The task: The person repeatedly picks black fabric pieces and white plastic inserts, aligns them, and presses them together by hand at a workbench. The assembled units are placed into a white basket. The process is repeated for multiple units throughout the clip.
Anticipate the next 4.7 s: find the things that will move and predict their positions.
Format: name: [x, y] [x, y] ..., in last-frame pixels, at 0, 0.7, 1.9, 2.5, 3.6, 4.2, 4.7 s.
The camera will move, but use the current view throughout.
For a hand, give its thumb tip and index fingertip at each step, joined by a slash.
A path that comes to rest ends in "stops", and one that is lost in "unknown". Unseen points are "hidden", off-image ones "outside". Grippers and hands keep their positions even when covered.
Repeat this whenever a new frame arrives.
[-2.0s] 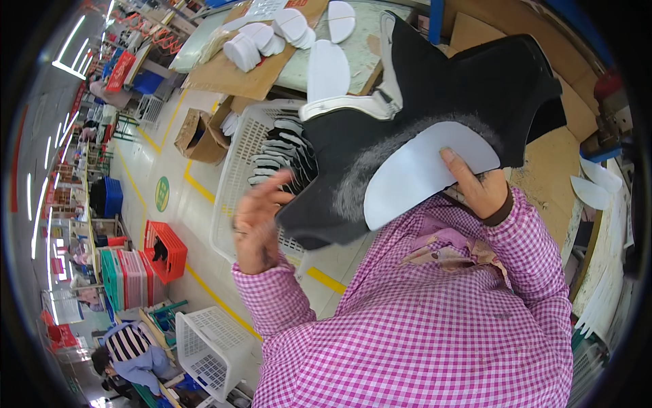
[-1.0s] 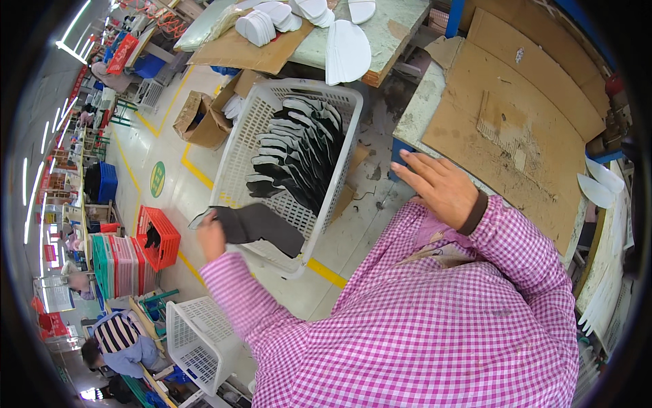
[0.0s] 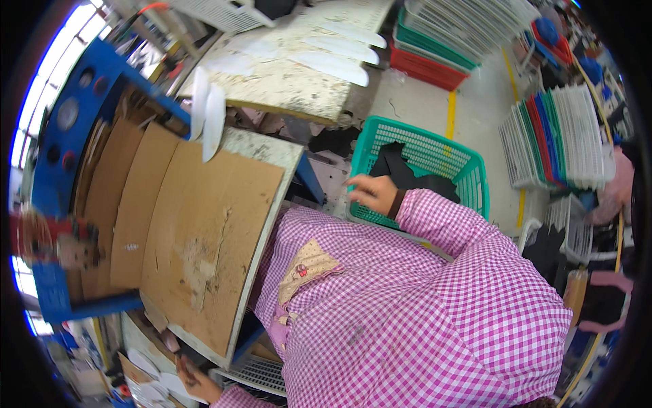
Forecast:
single black fabric piece: [334, 141] [334, 141] hidden hidden [469, 136] [449, 176] [484, 175]
left hand: [184, 364]/[173, 357] [299, 103]/[298, 94] [314, 101]/[297, 105] [311, 102]/[299, 104] [305, 92]/[304, 89] [306, 93]/[305, 90] [312, 92]/[309, 90]
right hand: [353, 198]/[348, 185] [311, 162]/[313, 158] [302, 148]/[305, 149] [316, 122]/[319, 119] [474, 104]/[476, 110] [485, 145]/[483, 145] [503, 157]/[504, 155]

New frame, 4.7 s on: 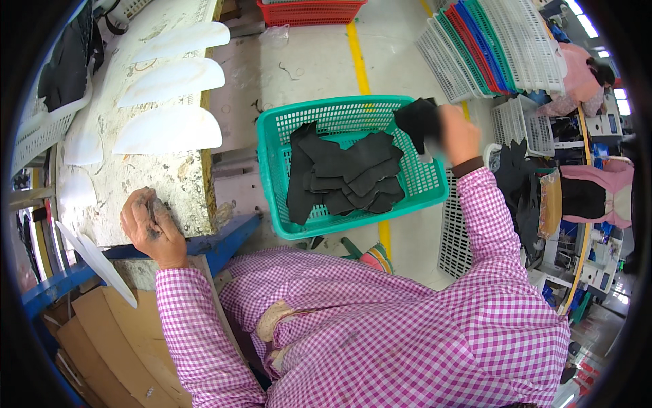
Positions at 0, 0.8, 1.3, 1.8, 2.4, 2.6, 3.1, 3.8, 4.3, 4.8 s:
single black fabric piece: [419, 122] [355, 171] [353, 161] [352, 149] [353, 133] [350, 153] [345, 153] [340, 150] [353, 124] [312, 170]
stack of black fabric shoe uppers: [346, 175] [346, 175] [340, 169] [330, 162] [327, 153] [329, 167] [316, 166] [309, 169] [297, 160] [283, 176]
left hand: [155, 200]/[152, 193] [145, 212]/[142, 199] [148, 212]/[139, 199] [149, 211]/[144, 199] [148, 212]/[144, 199] [148, 215]/[141, 201] [150, 215]/[143, 203] stops
right hand: [444, 118]/[445, 115] [387, 183]/[398, 193] [387, 172]/[383, 182] [383, 165]/[378, 172] [386, 160]/[372, 166] [372, 175]/[372, 184] [371, 171]/[368, 182] [369, 169]/[357, 179] [400, 153]/[385, 159] [335, 173]/[330, 182]

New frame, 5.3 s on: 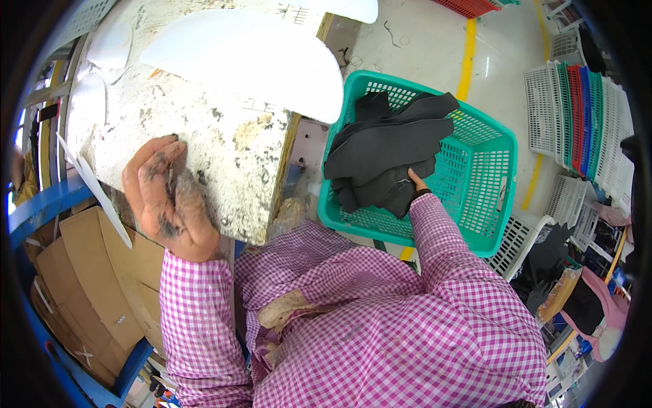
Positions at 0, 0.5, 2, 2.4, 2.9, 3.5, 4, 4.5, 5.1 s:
single black fabric piece: [387, 146] [437, 132] hidden hidden hidden hidden hidden hidden hidden
stack of black fabric shoe uppers: [383, 168] [440, 173] outside outside [214, 393] [216, 405] outside outside outside
black shoe upper with white trim: hidden hidden hidden hidden hidden [197, 377] [214, 381] [193, 351] [175, 379]
left hand: [181, 173]/[171, 141] [137, 146]/[160, 123] [147, 360]/[139, 330] [225, 384]/[224, 368] [217, 375]/[210, 360] [273, 377]/[229, 385] [266, 371]/[243, 365] [262, 381]/[243, 371] [188, 378]/[181, 371]
right hand: [408, 168]/[397, 172] [470, 176]/[472, 166] [184, 403]/[155, 384] [211, 355]/[189, 347] [165, 302]/[154, 279] [149, 309]/[133, 288] [201, 352]/[174, 338] [169, 318]/[153, 306] [149, 338]/[129, 323]

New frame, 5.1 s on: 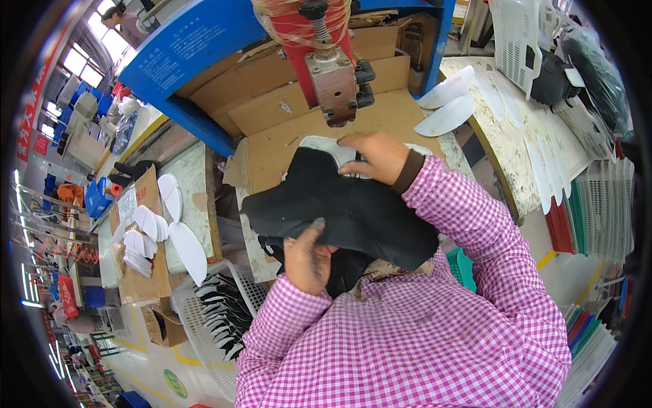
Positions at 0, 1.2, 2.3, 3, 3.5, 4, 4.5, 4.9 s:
black shoe upper with white trim: [341, 209] [291, 158] [381, 141] [355, 150] [302, 148] [328, 157] [329, 197] [332, 219]
left hand: [317, 224]/[316, 213] [214, 216]/[216, 201] [301, 171]/[290, 158] [274, 175]/[259, 162] [221, 186]/[220, 183] [241, 192]/[233, 181] [233, 201]/[235, 190] [232, 217]/[240, 211]
right hand: [349, 166]/[347, 138] [374, 124]/[365, 119] [466, 134]/[463, 123] [450, 142]/[444, 133] [406, 116]/[399, 109] [432, 139]/[427, 128] [420, 217]/[419, 200] [468, 101]/[470, 97]

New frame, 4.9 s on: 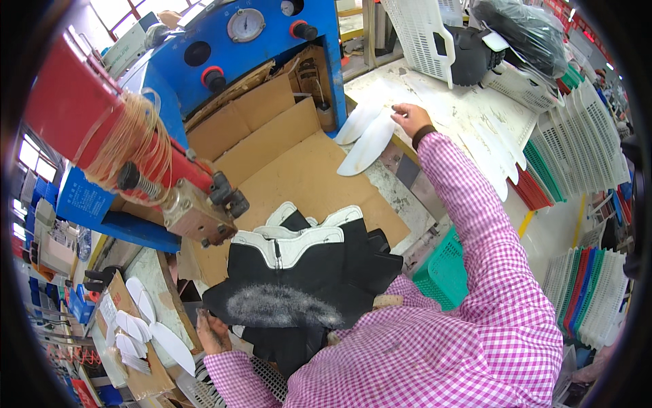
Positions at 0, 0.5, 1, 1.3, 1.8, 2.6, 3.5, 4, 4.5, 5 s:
black shoe upper with white trim: [290, 286] [292, 285] [292, 285] [292, 285] [292, 285] [292, 285] [272, 286] stops
white curved plastic insert: [368, 145] [375, 159] [310, 274] [299, 324] [322, 343] [294, 310] [264, 325] [259, 335] [260, 334] [278, 316]
left hand: [198, 312]/[204, 302] [175, 319]/[178, 303] [268, 260]/[287, 247] [275, 289]/[286, 268] [311, 326]/[325, 291] [248, 339]/[260, 328] [301, 318]/[274, 307] [300, 319]/[274, 305] [300, 319]/[274, 304] [286, 312]/[282, 299]
right hand: [390, 117]/[391, 112] [408, 129]/[410, 130] [402, 279]/[406, 275] [375, 294]/[375, 291] [350, 288]/[347, 285] [364, 259]/[356, 262] [328, 297]/[320, 293] [325, 312]/[314, 310] [326, 316]/[315, 313] [326, 309]/[319, 309]

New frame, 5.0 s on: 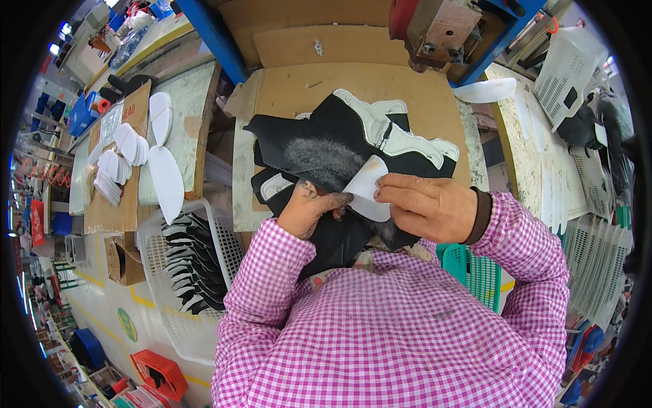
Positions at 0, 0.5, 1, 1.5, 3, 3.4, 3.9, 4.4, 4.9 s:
black shoe upper with white trim: [348, 158] [347, 147] [322, 136] [343, 150] [328, 165] [326, 163] [331, 168] [331, 174] [332, 186]
white curved plastic insert: [368, 190] [364, 203] [314, 171] [326, 179] [319, 180] [312, 185] [345, 177] [336, 190] [334, 201]
left hand: [346, 198]/[347, 183] [357, 186]/[355, 177] [293, 163]/[290, 150] [301, 174]/[281, 151] [306, 191]/[303, 182] [293, 189]/[289, 178] [308, 206]/[309, 178] [277, 209]/[262, 190] [295, 230]/[295, 218]
right hand: [407, 215]/[402, 211] [379, 210]/[375, 198] [443, 201]/[443, 140] [414, 199]/[412, 173] [334, 207]/[320, 189] [339, 203]/[316, 184] [345, 206]/[324, 197] [355, 212]/[336, 192] [336, 207]/[338, 186]

